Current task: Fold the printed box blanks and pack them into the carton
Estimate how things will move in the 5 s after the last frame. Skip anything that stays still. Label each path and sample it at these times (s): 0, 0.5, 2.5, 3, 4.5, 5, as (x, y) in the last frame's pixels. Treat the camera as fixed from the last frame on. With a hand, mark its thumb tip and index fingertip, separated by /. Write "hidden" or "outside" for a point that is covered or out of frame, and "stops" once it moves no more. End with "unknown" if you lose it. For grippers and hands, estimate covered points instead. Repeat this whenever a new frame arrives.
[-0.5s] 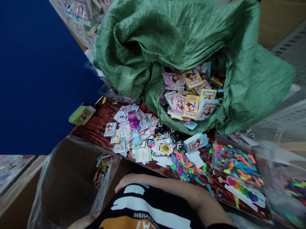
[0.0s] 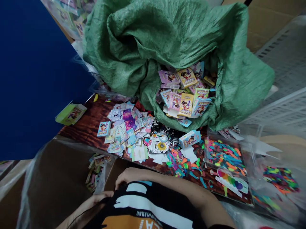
right hand: (122, 188)/(117, 196) (119, 187)/(117, 184) (130, 183)/(127, 179) (124, 184)/(126, 186) (120, 188)/(123, 190) (120, 190)/(122, 188)

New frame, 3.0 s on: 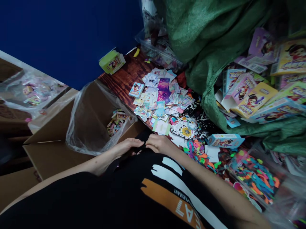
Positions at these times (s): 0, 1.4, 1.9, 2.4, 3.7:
right hand: (146, 145)/(147, 147) (142, 147)/(144, 150) (142, 148)/(143, 147) (143, 149)/(146, 147) (148, 151)/(148, 151)

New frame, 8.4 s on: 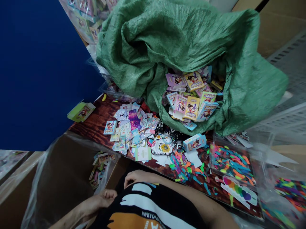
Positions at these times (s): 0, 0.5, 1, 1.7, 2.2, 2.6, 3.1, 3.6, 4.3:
light blue printed box: (195, 142) (195, 142) (195, 142) (195, 142) (191, 144) (163, 160) (126, 147) (135, 147) (128, 143)
pale green and white card: (143, 154) (143, 154) (143, 154) (143, 154) (143, 154) (141, 155) (139, 156) (149, 149) (135, 151)
right hand: (127, 187)/(127, 191) (144, 185)/(145, 187) (143, 174)/(144, 179) (177, 163)/(177, 166) (196, 143)/(203, 138) (173, 166)/(170, 168) (143, 160)/(141, 149) (156, 148)/(155, 150) (207, 176)/(202, 171)

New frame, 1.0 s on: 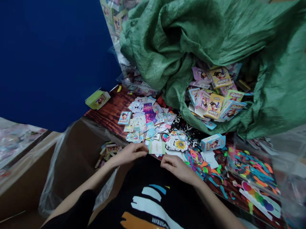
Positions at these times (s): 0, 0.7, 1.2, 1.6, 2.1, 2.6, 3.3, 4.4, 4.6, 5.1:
light blue printed box: (213, 143) (213, 143) (210, 144) (185, 155) (143, 137) (153, 138) (145, 134) (148, 134) (151, 136) (165, 141)
pale green and white card: (157, 148) (157, 148) (157, 148) (157, 148) (156, 148) (171, 141) (168, 138) (168, 138) (168, 138) hidden
left hand: (146, 156)/(148, 156) (174, 173)/(174, 172) (173, 174)/(175, 171) (172, 163)/(175, 141) (143, 141)/(148, 133) (153, 144)/(155, 139) (146, 135)/(148, 133) (145, 132)/(149, 128) (149, 133)/(153, 129) (168, 140)/(171, 140)
right hand: (163, 166)/(163, 170) (200, 159)/(200, 163) (219, 143)/(227, 138) (204, 160)/(200, 161) (160, 153)/(158, 142) (175, 142)/(173, 145) (234, 176)/(226, 172) (182, 144)/(180, 137) (187, 144)/(183, 143) (188, 143)/(186, 141)

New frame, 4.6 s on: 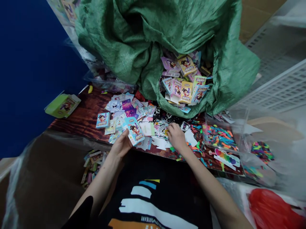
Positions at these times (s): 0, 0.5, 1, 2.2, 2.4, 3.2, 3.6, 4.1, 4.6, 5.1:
light blue printed box: (134, 132) (151, 134) (154, 133) (157, 130) (157, 129) (160, 130) (156, 134) (165, 135) (163, 134) (163, 138)
sunflower sticker: (162, 131) (165, 132) (167, 129) (170, 130) (171, 129) (169, 129) (161, 131) (170, 133) (168, 134) (164, 127)
small orange balloon: hidden hidden hidden hidden hidden hidden hidden (196, 144) (196, 133) (169, 137)
left hand: (129, 129)/(134, 124) (149, 131)/(153, 130) (154, 133)/(157, 128) (154, 135)/(158, 122) (154, 134)/(158, 120) (162, 135)/(162, 121) (162, 140)/(157, 126) (171, 144)/(167, 128) (166, 144)/(163, 128) (164, 143)/(163, 130)
right hand: (168, 131)/(165, 131) (168, 129)/(166, 128) (170, 127)/(170, 129) (172, 133)/(169, 122) (174, 129)/(173, 122) (178, 127)/(176, 125) (196, 146)/(193, 148) (197, 140)/(196, 143) (195, 133)/(195, 135) (171, 135)/(168, 137)

